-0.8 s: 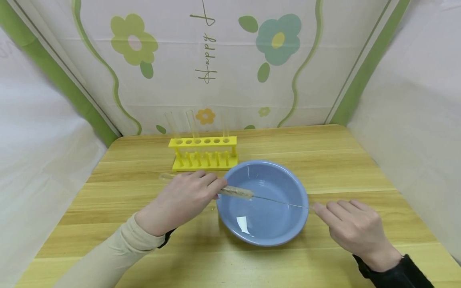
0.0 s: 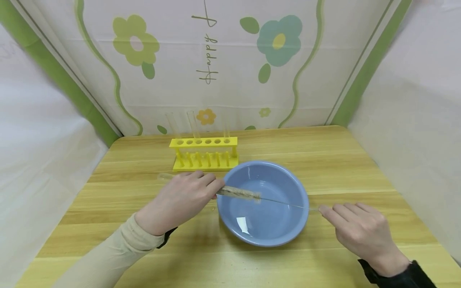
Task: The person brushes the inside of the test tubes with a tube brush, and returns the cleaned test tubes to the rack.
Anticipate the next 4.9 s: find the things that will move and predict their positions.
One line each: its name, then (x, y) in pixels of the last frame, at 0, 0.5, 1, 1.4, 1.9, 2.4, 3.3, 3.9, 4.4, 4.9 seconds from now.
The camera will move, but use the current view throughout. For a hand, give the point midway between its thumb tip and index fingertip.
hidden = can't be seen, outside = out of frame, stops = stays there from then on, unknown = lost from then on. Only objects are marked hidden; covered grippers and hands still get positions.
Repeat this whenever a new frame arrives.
wire tube brush with tan bristles: (269, 200) (267, 202) (264, 203) (261, 203) (238, 202) (233, 200) (237, 200) (252, 200) (259, 202) (264, 203)
clear glass test tube: (205, 186) (205, 185) (205, 186) (204, 186) (229, 199) (227, 199) (222, 197) (210, 192) (207, 190) (206, 190)
left hand: (217, 192) (218, 187) (219, 184) (220, 185) (241, 197) (242, 197) (230, 194) (223, 198) (218, 195) (217, 195)
right hand: (333, 210) (320, 222) (319, 225) (316, 224) (293, 229) (285, 226) (303, 214) (319, 210) (327, 212) (334, 214)

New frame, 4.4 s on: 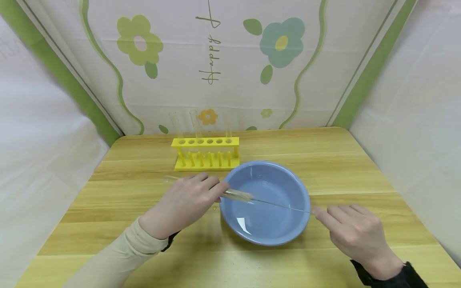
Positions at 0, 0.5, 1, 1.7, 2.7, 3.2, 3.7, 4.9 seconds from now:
wire tube brush with tan bristles: (261, 202) (266, 202) (268, 203) (263, 207) (247, 211) (235, 205) (229, 202) (244, 199)
clear glass test tube: (210, 190) (209, 189) (208, 190) (208, 190) (222, 201) (224, 200) (225, 198) (215, 193)
left hand: (221, 194) (220, 194) (221, 194) (218, 189) (237, 201) (237, 197) (238, 197) (227, 198)
right hand: (329, 212) (336, 214) (330, 218) (318, 229) (301, 235) (290, 235) (282, 232) (304, 210)

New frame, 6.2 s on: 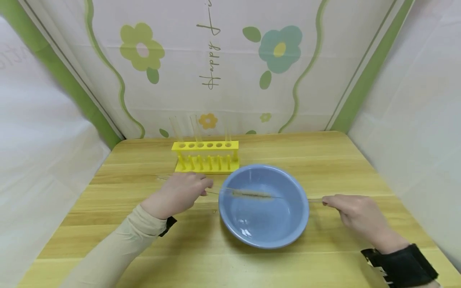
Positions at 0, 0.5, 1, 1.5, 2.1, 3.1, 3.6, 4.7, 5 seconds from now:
wire tube brush with tan bristles: (278, 198) (293, 201) (291, 202) (290, 198) (289, 200) (290, 204) (290, 205) (284, 207) (276, 204)
clear glass test tube: (191, 185) (193, 170) (198, 150) (210, 117) (216, 118) (220, 141) stops
left hand: (203, 192) (203, 178) (218, 156) (214, 113) (219, 118) (221, 134) (214, 125) (229, 129) (231, 128)
right hand: (333, 204) (351, 204) (347, 210) (345, 208) (343, 210) (341, 212) (341, 213) (330, 214) (318, 210)

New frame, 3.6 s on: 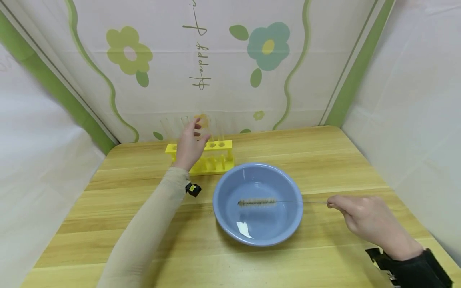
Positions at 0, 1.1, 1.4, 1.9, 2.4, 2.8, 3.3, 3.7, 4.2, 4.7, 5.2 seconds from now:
wire tube brush with tan bristles: (284, 202) (278, 204) (269, 202) (271, 199) (290, 183) (294, 181) (289, 187) (281, 190) (269, 192) (256, 196) (247, 199)
clear glass test tube: (221, 142) (221, 141) (221, 137) (218, 122) (214, 125) (204, 172) (198, 178) (199, 180) (199, 181) (201, 183) (206, 183)
left hand: (206, 126) (221, 128) (223, 128) (222, 119) (222, 113) (224, 175) (215, 178) (216, 179) (217, 181) (221, 184) (228, 188)
right hand: (334, 208) (323, 209) (311, 205) (314, 203) (344, 195) (351, 194) (343, 197) (336, 201) (320, 208) (307, 215) (300, 222)

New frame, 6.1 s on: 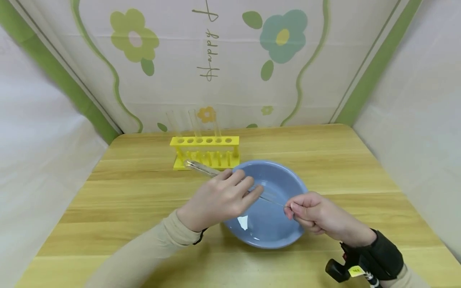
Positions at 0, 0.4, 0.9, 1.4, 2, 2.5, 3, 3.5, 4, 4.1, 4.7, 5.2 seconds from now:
wire tube brush with tan bristles: (236, 186) (234, 181) (234, 185) (234, 183) (239, 183) (249, 186) (258, 190) (268, 193) (273, 195) (274, 196) (275, 195) (271, 197)
clear glass test tube: (228, 182) (227, 177) (229, 184) (226, 182) (223, 179) (219, 180) (216, 180) stops
left hand: (250, 184) (252, 183) (251, 186) (248, 185) (246, 188) (241, 188) (238, 190) (237, 189) (235, 188) (234, 188) (235, 183) (235, 182)
right hand: (292, 216) (286, 214) (285, 207) (292, 201) (305, 200) (319, 201) (325, 200) (339, 205) (343, 207) (344, 207) (331, 215) (326, 221)

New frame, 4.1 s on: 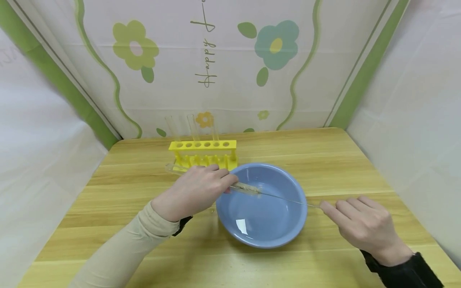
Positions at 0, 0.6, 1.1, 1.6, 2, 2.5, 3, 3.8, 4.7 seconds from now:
wire tube brush with tan bristles: (269, 195) (270, 195) (267, 197) (243, 201) (238, 194) (235, 190) (232, 189) (254, 188) (266, 193)
clear glass test tube: (210, 180) (213, 178) (212, 180) (236, 198) (232, 191) (230, 187) (228, 187) (212, 178) (211, 178)
left hand: (231, 189) (232, 184) (231, 183) (250, 201) (251, 196) (252, 192) (244, 189) (233, 185) (231, 185)
right hand: (335, 204) (324, 213) (319, 219) (294, 227) (288, 225) (286, 226) (284, 211) (312, 204) (337, 206)

